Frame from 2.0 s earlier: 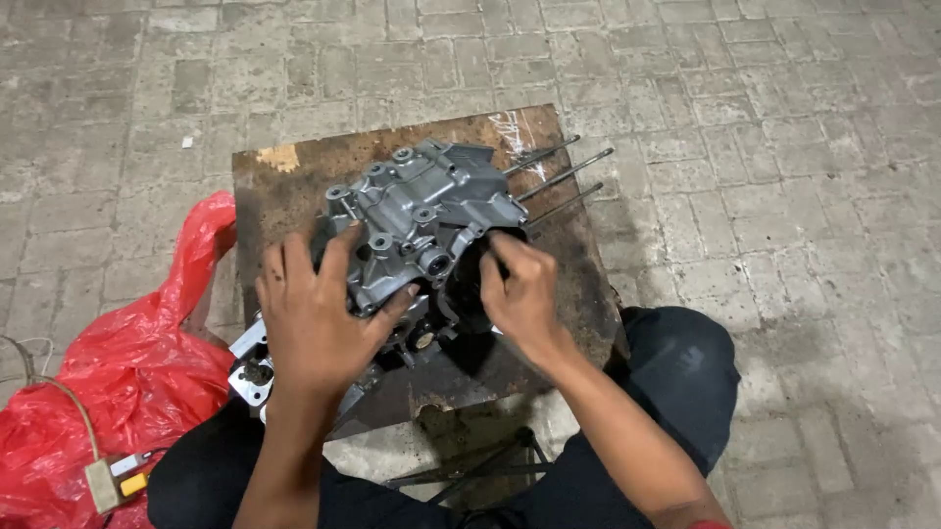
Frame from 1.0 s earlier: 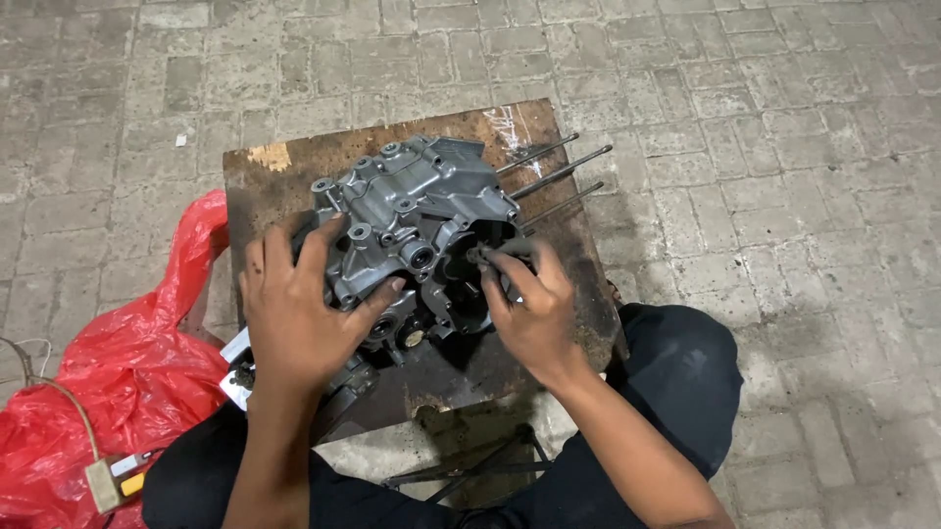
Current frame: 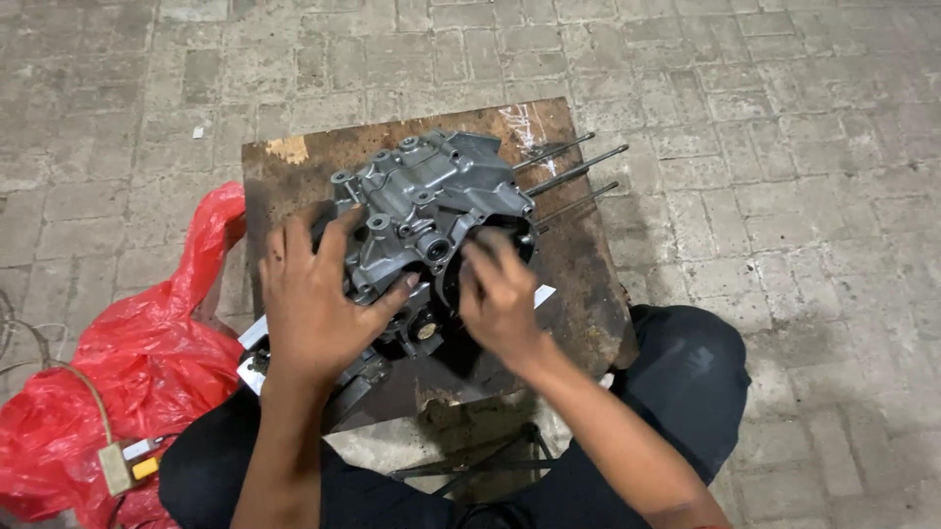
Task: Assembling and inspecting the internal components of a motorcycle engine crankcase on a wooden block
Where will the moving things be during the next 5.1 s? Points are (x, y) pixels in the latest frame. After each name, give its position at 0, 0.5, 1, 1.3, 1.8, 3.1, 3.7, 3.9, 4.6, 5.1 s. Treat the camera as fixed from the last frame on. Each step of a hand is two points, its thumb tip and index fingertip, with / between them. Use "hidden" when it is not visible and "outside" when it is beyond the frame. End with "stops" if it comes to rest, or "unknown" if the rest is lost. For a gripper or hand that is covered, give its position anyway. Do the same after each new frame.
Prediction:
grey metal engine crankcase: (429, 235) (432, 235) (442, 235) (449, 238) (450, 250) (450, 254) (514, 252) (511, 245) (496, 249) (491, 251)
dark folded piece of sandpaper: (476, 247) (504, 257) (473, 274) (476, 282) (471, 281) hidden (577, 135) (564, 135) (540, 153) (516, 234)
left hand: (419, 283)/(357, 214) (411, 307)/(359, 205) (418, 274)/(364, 203) (417, 266)/(371, 207) (411, 272)/(360, 231) (409, 286)/(353, 240) (492, 286)/(412, 229) (486, 280)/(407, 248) (481, 295)/(392, 267) (415, 276)/(398, 221)
right hand: (470, 266)/(464, 243) (477, 274)/(484, 263) (451, 291)/(460, 280) (455, 280)/(458, 282) (462, 281)/(460, 282) (564, 205)/(563, 210) (577, 126)/(569, 140) (561, 126)/(558, 140) (524, 146)/(533, 155) (504, 239)/(503, 233)

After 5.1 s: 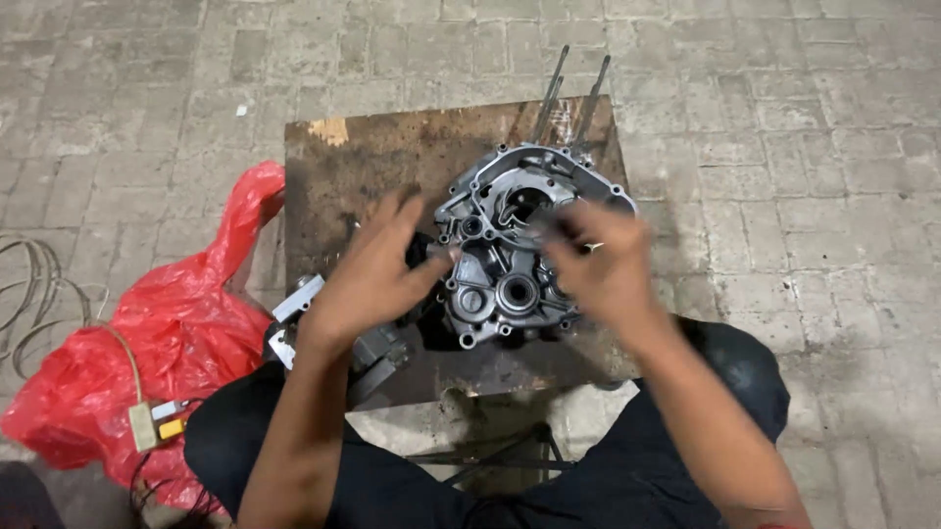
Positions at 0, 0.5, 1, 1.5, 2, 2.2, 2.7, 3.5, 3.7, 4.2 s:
dark folded piece of sandpaper: (553, 223) (483, 248) (479, 254) (486, 250) (485, 253) (486, 256) (486, 255) (483, 252) (482, 250) (485, 235)
left hand: (451, 256)/(437, 201) (436, 282)/(445, 231) (437, 287)/(440, 235) (442, 318)/(445, 240) (442, 339)/(447, 245) (441, 345)/(447, 245) (445, 343)/(445, 247) (445, 333)/(448, 242) stops
right hand: (540, 228)/(541, 221) (472, 296)/(455, 278) (492, 298)/(475, 265) (479, 290)/(449, 243) (478, 303)/(446, 251) (485, 301)/(448, 257) (471, 301)/(468, 260) (484, 281)/(473, 271) (478, 278)/(470, 270) (479, 265)/(481, 265)

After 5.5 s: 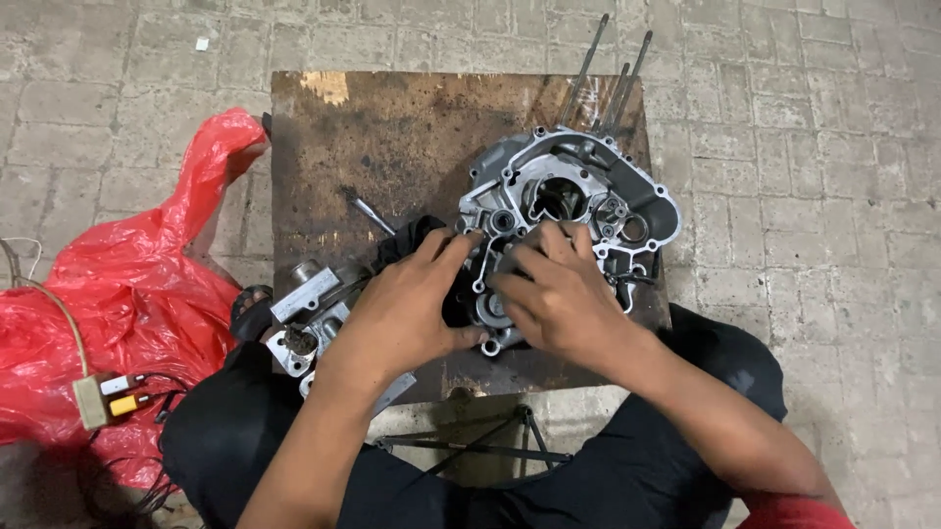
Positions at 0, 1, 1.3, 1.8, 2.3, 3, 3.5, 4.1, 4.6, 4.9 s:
right hand: (500, 285)/(497, 288) (512, 274)/(504, 270) (506, 272)/(493, 275) (525, 324)/(513, 304) (517, 265)/(512, 264) (504, 294)/(495, 283) (513, 320)/(499, 283) (505, 301)/(496, 274) (504, 337)/(505, 304) (500, 353)/(515, 324)

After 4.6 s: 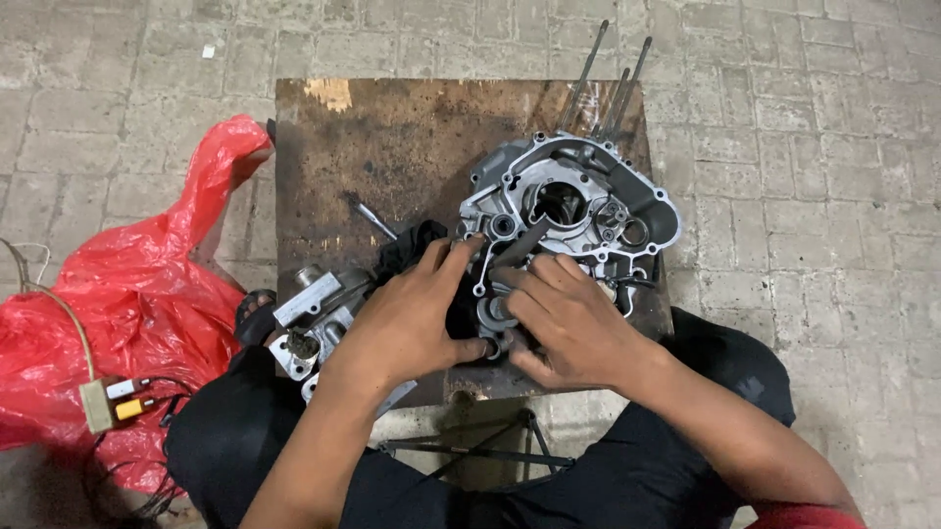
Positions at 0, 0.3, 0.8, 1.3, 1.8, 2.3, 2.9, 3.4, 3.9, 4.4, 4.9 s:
dark folded piece of sandpaper: (519, 247) (515, 244) (513, 248) (520, 245) (524, 257) (522, 272) (526, 271) (526, 253) (525, 258) (514, 281) (528, 260)
left hand: (474, 346)/(475, 242) (476, 350)/(475, 239) (473, 347)/(472, 237) (474, 367)/(474, 249) (475, 368)/(475, 247) (476, 359)/(477, 245) stops
right hand: (504, 337)/(506, 304) (500, 352)/(515, 324) (512, 351)/(509, 312) (521, 327)/(535, 307) (533, 322)/(541, 314) (527, 341)/(544, 333) (533, 339)/(545, 337) (530, 317)/(544, 313) (526, 314)/(542, 310) (505, 341)/(523, 334) (513, 305)/(516, 282)

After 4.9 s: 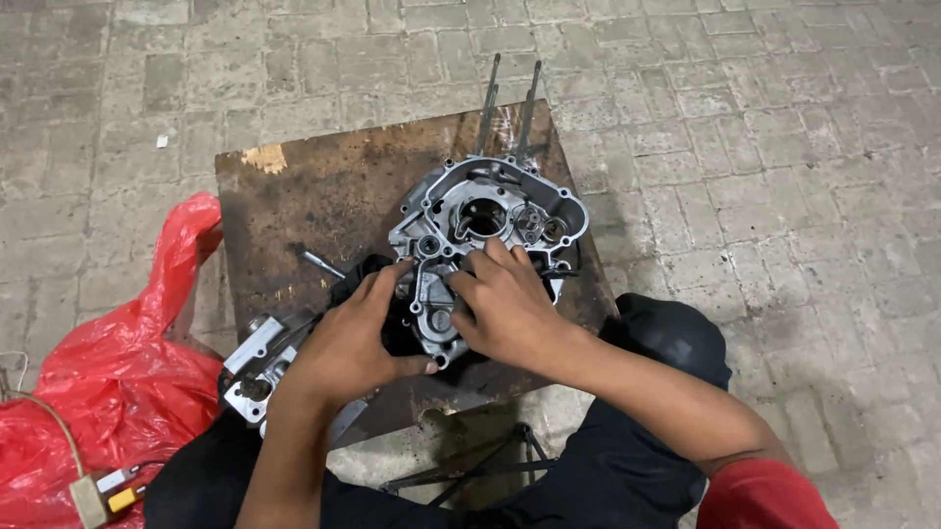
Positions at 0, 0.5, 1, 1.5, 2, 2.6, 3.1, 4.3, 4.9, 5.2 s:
dark folded piece of sandpaper: (465, 266) (504, 246) (564, 235) (574, 282) (569, 288) (567, 273) (572, 278) (581, 241) (626, 242) (571, 232)
left hand: (427, 367)/(409, 264) (432, 365)/(408, 266) (425, 365)/(408, 265) (424, 364)/(404, 258) (437, 355)/(402, 257) (509, 349)/(507, 241) (504, 343)/(507, 243) stops
right hand: (460, 310)/(458, 288) (504, 287)/(498, 260) (563, 247)/(548, 241) (573, 278)/(567, 276) (555, 295)/(552, 293) (548, 274)/(556, 284) (549, 277)/(549, 276) (583, 254)/(580, 243) (608, 238)/(612, 225) (558, 243)/(563, 236)

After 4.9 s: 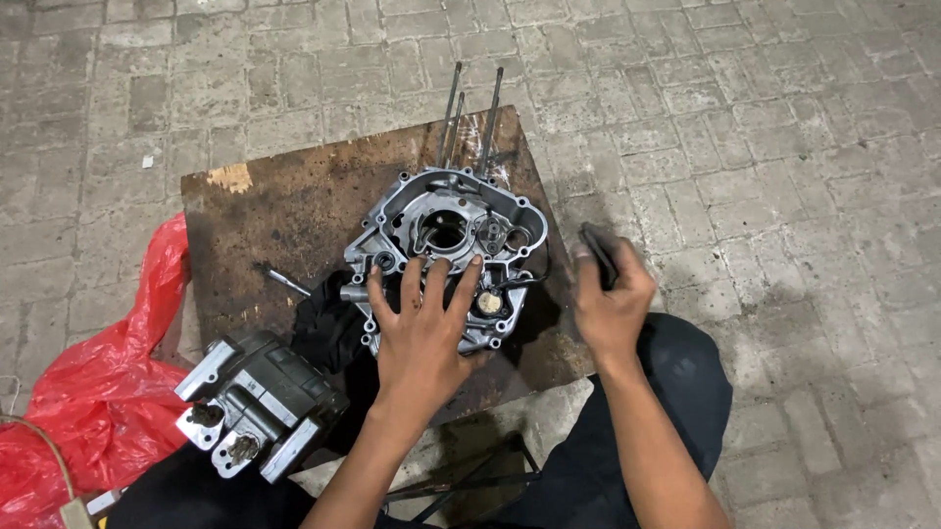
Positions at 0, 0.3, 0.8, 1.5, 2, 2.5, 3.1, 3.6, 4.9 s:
grey metal engine crankcase: (443, 262) (443, 262) (444, 265) (446, 265) (445, 268) (443, 266) (443, 269) (434, 281) (447, 263)
dark folded piece of sandpaper: (595, 250) (538, 242) (541, 250) (551, 263) (540, 250) (542, 259) (542, 253) (572, 264) (525, 327)
left hand: (478, 357)/(475, 262) (480, 357)/(475, 262) (488, 366)/(474, 261) (488, 368)/(476, 262) (490, 372)/(476, 266) (488, 366)/(474, 264) (486, 364)/(474, 264) (492, 367)/(469, 276) (444, 353)/(440, 263)
right hand: (577, 247)/(580, 233) (525, 254)/(530, 246) (517, 249)/(550, 217) (541, 269)/(550, 281) (520, 255)/(537, 244) (529, 267)/(538, 241) (525, 255)/(542, 273) (562, 264)/(557, 280) (497, 330)/(507, 340)

